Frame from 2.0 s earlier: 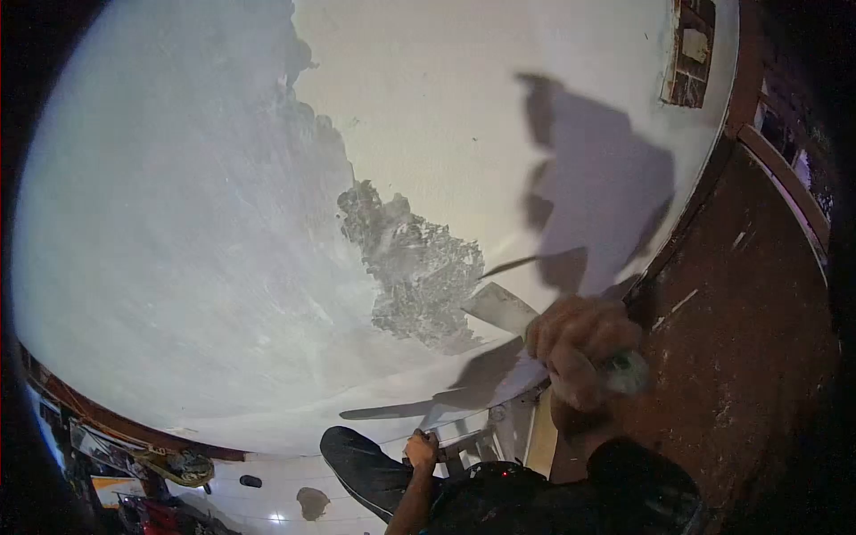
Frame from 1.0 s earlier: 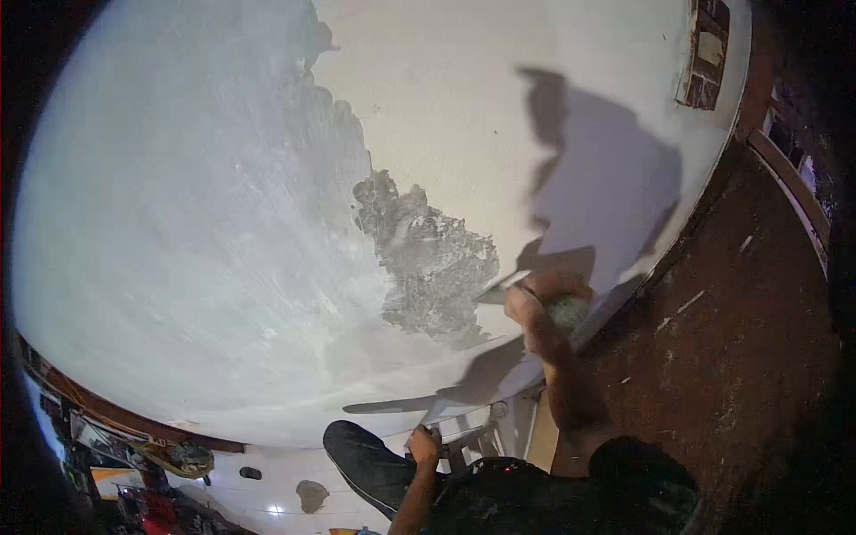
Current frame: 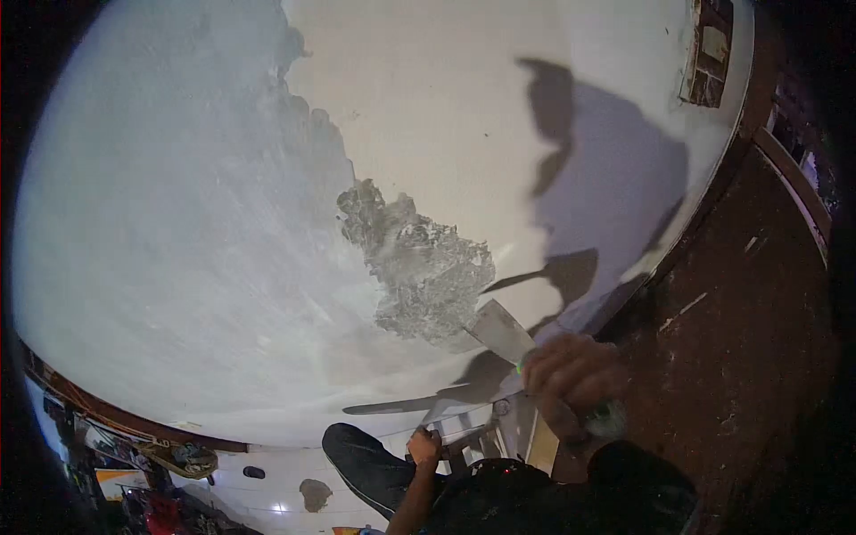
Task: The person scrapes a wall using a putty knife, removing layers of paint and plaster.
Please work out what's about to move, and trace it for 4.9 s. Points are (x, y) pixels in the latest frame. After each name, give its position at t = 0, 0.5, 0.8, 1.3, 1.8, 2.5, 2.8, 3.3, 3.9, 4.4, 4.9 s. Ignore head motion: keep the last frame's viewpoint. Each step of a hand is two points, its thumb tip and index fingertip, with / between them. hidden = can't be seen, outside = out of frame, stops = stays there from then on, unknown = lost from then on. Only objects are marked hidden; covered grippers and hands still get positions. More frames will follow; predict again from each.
putty knife with green handle: (527, 360) (515, 321) (534, 372) (509, 331) (510, 349) (508, 335) (507, 323) (505, 351) (503, 331) (517, 359) (526, 387)
right hand: (531, 397)/(558, 391) (514, 344)/(539, 351) (536, 389)/(553, 393) (538, 380)/(542, 379) (494, 358)/(503, 356) (545, 375)/(545, 376) (519, 378)/(537, 371) (500, 373)/(518, 383) (503, 362)/(528, 379) (521, 391)/(542, 397) (526, 419)/(543, 413)

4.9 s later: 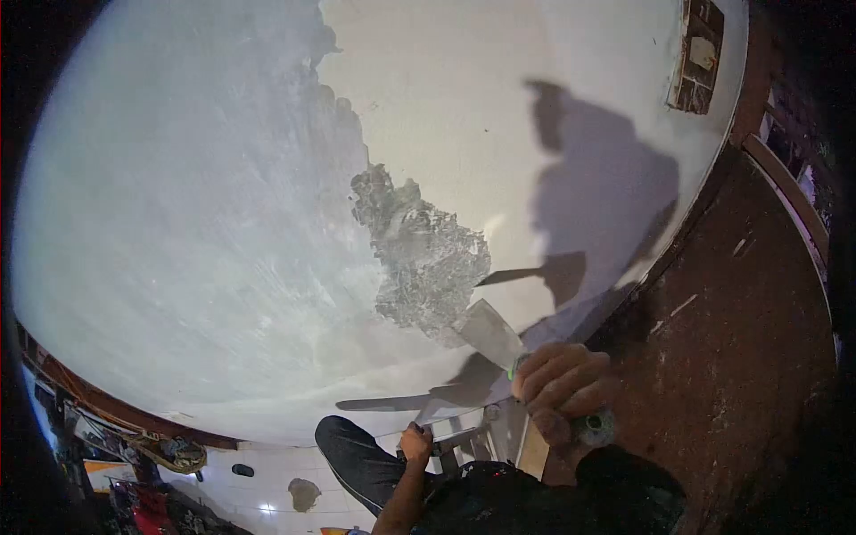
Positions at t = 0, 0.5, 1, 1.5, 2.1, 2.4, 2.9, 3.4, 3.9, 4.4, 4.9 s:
putty knife with green handle: (520, 365) (494, 323) (504, 336) (510, 368) (491, 339) (491, 337) (483, 346) (460, 371) (456, 374) (438, 392) (459, 351)
right hand: (520, 396)/(536, 391) (494, 347)/(522, 363) (493, 349)/(511, 358) (500, 408)/(524, 400) (480, 351)/(493, 355) (481, 378)/(505, 378) (466, 381)/(489, 385) (445, 410)/(449, 403) (435, 425)/(435, 412) (429, 428)/(430, 423) (445, 419)/(445, 405)

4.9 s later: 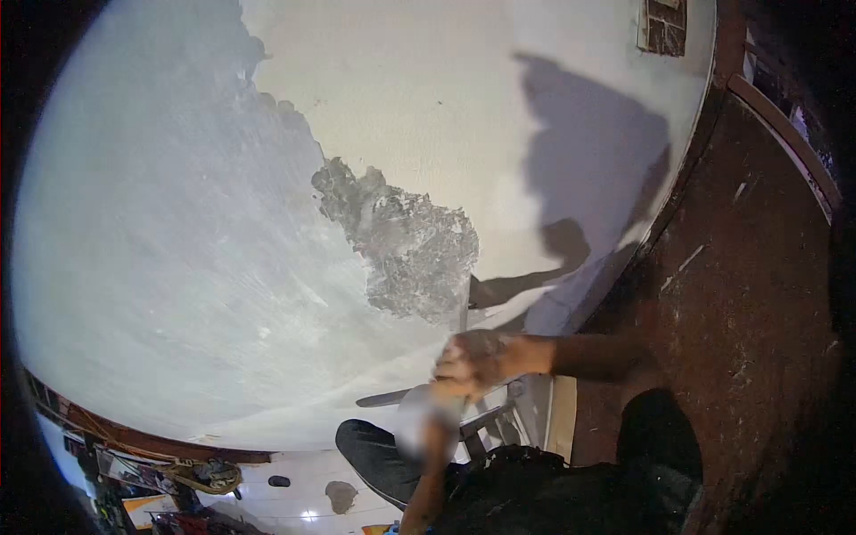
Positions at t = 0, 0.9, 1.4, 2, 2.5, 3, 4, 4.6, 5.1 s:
putty knife with green handle: (457, 334) (466, 348) (449, 353) (488, 321) (470, 352) (458, 298) (451, 298) (455, 315) (387, 345)
left hand: (447, 416)/(440, 418) (397, 405)/(404, 405) (465, 421)/(463, 412) (466, 422)/(463, 418) (468, 427)/(465, 421) (464, 417)/(466, 416) (468, 416)/(462, 420) (463, 417)/(453, 411) (458, 420)/(448, 417)
right hand: (453, 406)/(450, 392) (467, 416)/(459, 402) (452, 410)/(447, 398) (479, 400)/(472, 387) (478, 415)/(468, 405) (471, 397)/(450, 382) (458, 374)/(446, 359) (440, 400)/(441, 380) (827, 335)/(688, 360)

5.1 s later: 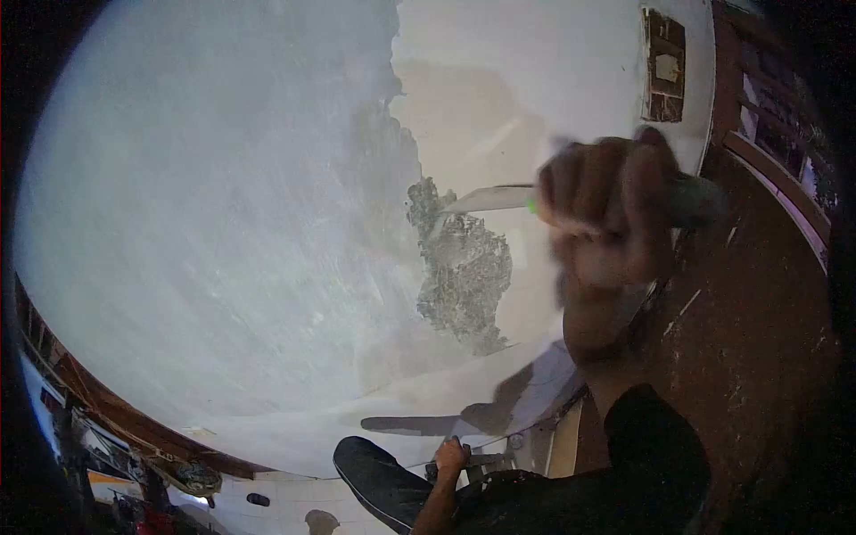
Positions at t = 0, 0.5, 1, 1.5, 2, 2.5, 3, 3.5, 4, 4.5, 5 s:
putty knife with green handle: (538, 201) (546, 237) (547, 220) (532, 223) (518, 242) (533, 250) (557, 247) (570, 250) (547, 257) (560, 255) (589, 286)
right hand: (650, 174)/(622, 205) (629, 217)/(617, 226) (609, 169)/(613, 217) (505, 189)/(531, 215) (520, 214)/(534, 223) (556, 221)/(561, 238) (603, 218)/(606, 244) (612, 233)/(615, 257) (560, 234)/(565, 248) (582, 252)/(579, 257) (624, 264)/(629, 269)

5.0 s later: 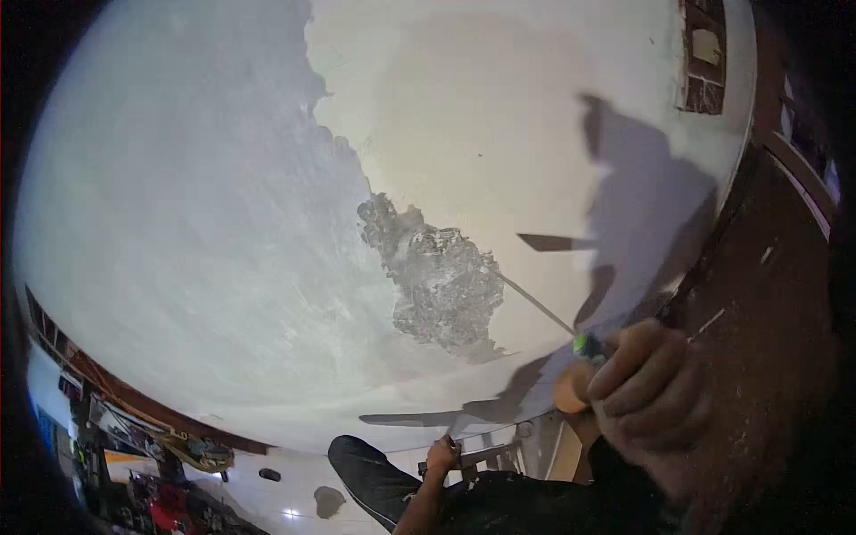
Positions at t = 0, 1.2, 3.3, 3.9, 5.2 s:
putty knife with green handle: (583, 344) (549, 269) (532, 285) (558, 263) (603, 307)
right hand: (634, 318)/(639, 327) (589, 315)/(579, 315) (590, 263)/(600, 288) (628, 254)/(637, 258) (617, 358)/(612, 353)

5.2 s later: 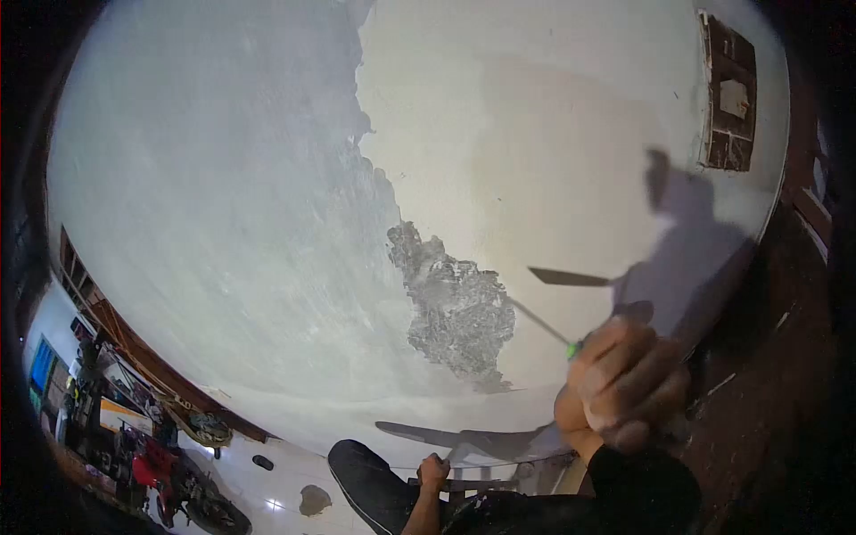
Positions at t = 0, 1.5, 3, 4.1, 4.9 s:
putty knife with green handle: (575, 350) (476, 279) (513, 315) (528, 282) (522, 292)
left hand: (447, 461)/(440, 463) (466, 466)/(455, 466) (469, 466)/(462, 466) (464, 457)/(466, 459) (410, 440)/(416, 442)
right hand: (579, 399)/(577, 393) (464, 296)/(487, 297) (522, 371)/(542, 366) (521, 275)/(550, 302) (527, 298)/(528, 312)

